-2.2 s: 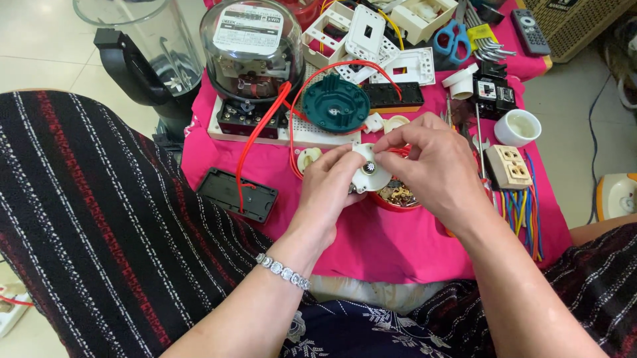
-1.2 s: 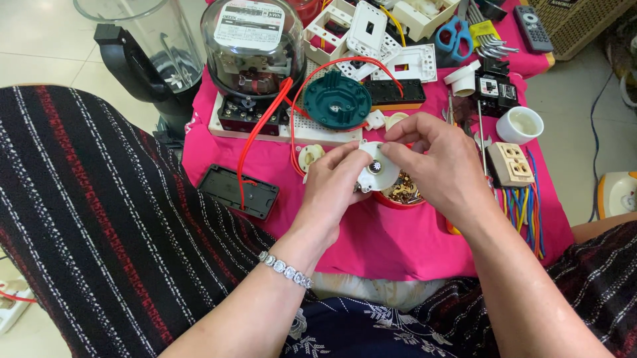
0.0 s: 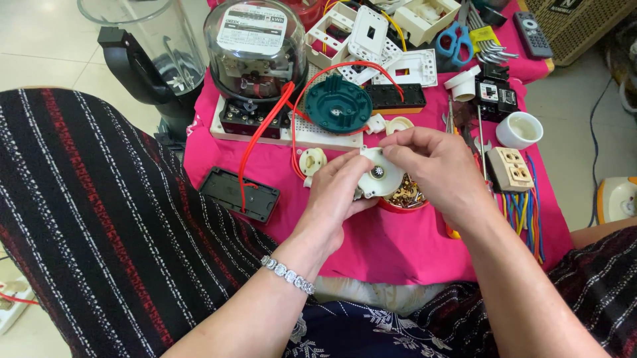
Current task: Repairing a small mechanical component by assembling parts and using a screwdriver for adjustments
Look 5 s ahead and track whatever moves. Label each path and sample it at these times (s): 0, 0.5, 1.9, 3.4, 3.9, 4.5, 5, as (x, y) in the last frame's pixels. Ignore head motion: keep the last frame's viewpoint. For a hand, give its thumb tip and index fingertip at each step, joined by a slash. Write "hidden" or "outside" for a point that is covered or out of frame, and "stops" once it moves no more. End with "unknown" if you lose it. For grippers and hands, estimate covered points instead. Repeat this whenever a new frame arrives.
small motor with round white plastic cover: (378, 172) (363, 164) (350, 154) stops
left hand: (377, 162)/(369, 152) (353, 156)/(363, 151) (347, 141)/(344, 141) stops
right hand: (386, 154)/(380, 147) (449, 156)/(439, 151) (434, 168)/(418, 162) (434, 167)/(415, 164) (439, 165)/(414, 160) (429, 174)/(401, 169) (428, 174)/(401, 173)

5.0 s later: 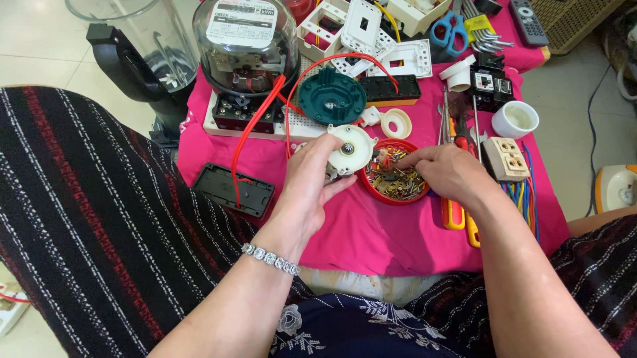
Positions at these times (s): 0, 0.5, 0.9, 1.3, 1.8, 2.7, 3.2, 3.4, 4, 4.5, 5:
right hand: (425, 169)/(399, 168) (425, 167)/(402, 166) (423, 170)/(396, 167) (411, 169)/(384, 164) (412, 169)/(384, 162) (405, 163)/(380, 149) (404, 164)/(380, 155) (411, 163)/(387, 158) (405, 167)/(383, 162) (407, 170)/(383, 165) (415, 165)/(389, 162)

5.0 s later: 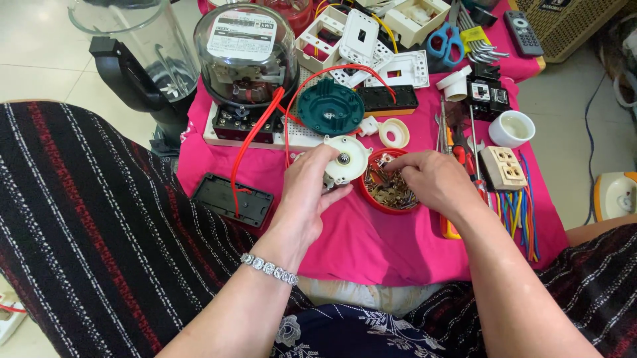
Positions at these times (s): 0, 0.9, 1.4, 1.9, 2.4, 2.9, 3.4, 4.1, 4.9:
right hand: (412, 175)/(387, 171) (401, 180)/(377, 176) (401, 183)/(376, 183) (409, 178)/(384, 176) (419, 175)/(393, 172) (419, 175)/(390, 171) (413, 182)/(389, 186) (427, 171)/(404, 171) (415, 182)/(390, 186)

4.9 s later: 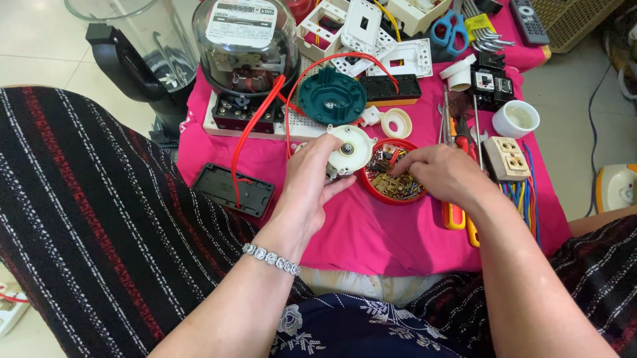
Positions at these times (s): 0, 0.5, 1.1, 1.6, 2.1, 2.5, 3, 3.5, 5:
small brass contact piece: hidden hidden hidden hidden (418, 147) (442, 133) (424, 134) stops
right hand: (419, 172)/(392, 177) (421, 169)/(393, 171) (390, 192)/(391, 181) (391, 188)/(388, 181) (429, 157)/(428, 149) (454, 140)/(459, 137) (415, 173)/(411, 170) (401, 186)/(400, 184) (448, 135)/(451, 127)

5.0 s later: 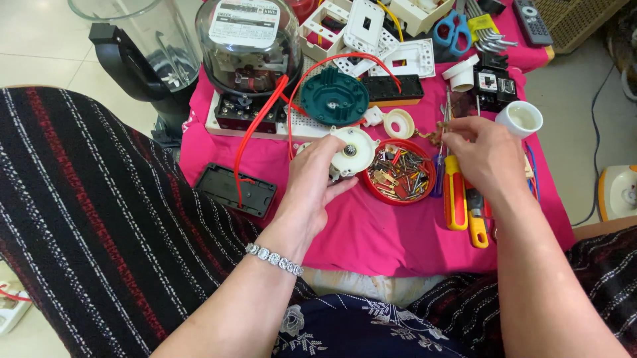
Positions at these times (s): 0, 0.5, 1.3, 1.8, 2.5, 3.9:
right hand: (450, 137)/(452, 128) (420, 187)/(396, 188) (386, 193)/(380, 188) (384, 193)/(379, 191) (387, 196)/(383, 194) (363, 162)/(360, 160)

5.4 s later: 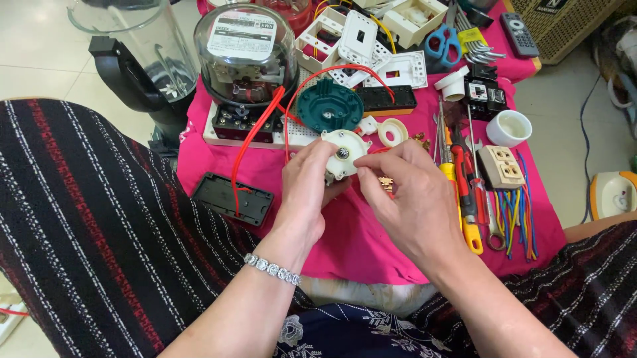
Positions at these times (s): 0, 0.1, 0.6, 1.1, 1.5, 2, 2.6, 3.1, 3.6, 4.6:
small motor with round white plastic cover: (343, 154) (344, 154) (343, 154) (336, 150) (304, 135) (308, 138) (312, 143) (322, 152) (355, 166) (370, 176)
long screwdriver with translucent red handle: (475, 165) (475, 165) (475, 165) (475, 165) (475, 165) (475, 165) (487, 174) (590, 100) (560, 93) (488, 102)
left hand: (338, 144)/(330, 137) (340, 143)/(332, 137) (337, 145)/(331, 138) (332, 141)/(327, 135) (297, 123)/(296, 123) (293, 131)/(305, 127) (297, 136)/(306, 131) (308, 144)/(319, 138) (345, 157)/(353, 153) (359, 170)/(368, 166)
right hand: (364, 175)/(356, 166) (361, 177)/(354, 168) (423, 145)/(414, 138) (444, 179)/(439, 177) (370, 188)/(367, 185) (486, 183)/(488, 188) (493, 167)/(502, 181) (548, 109)/(558, 78) (540, 86)/(523, 86) (483, 97)/(473, 99)

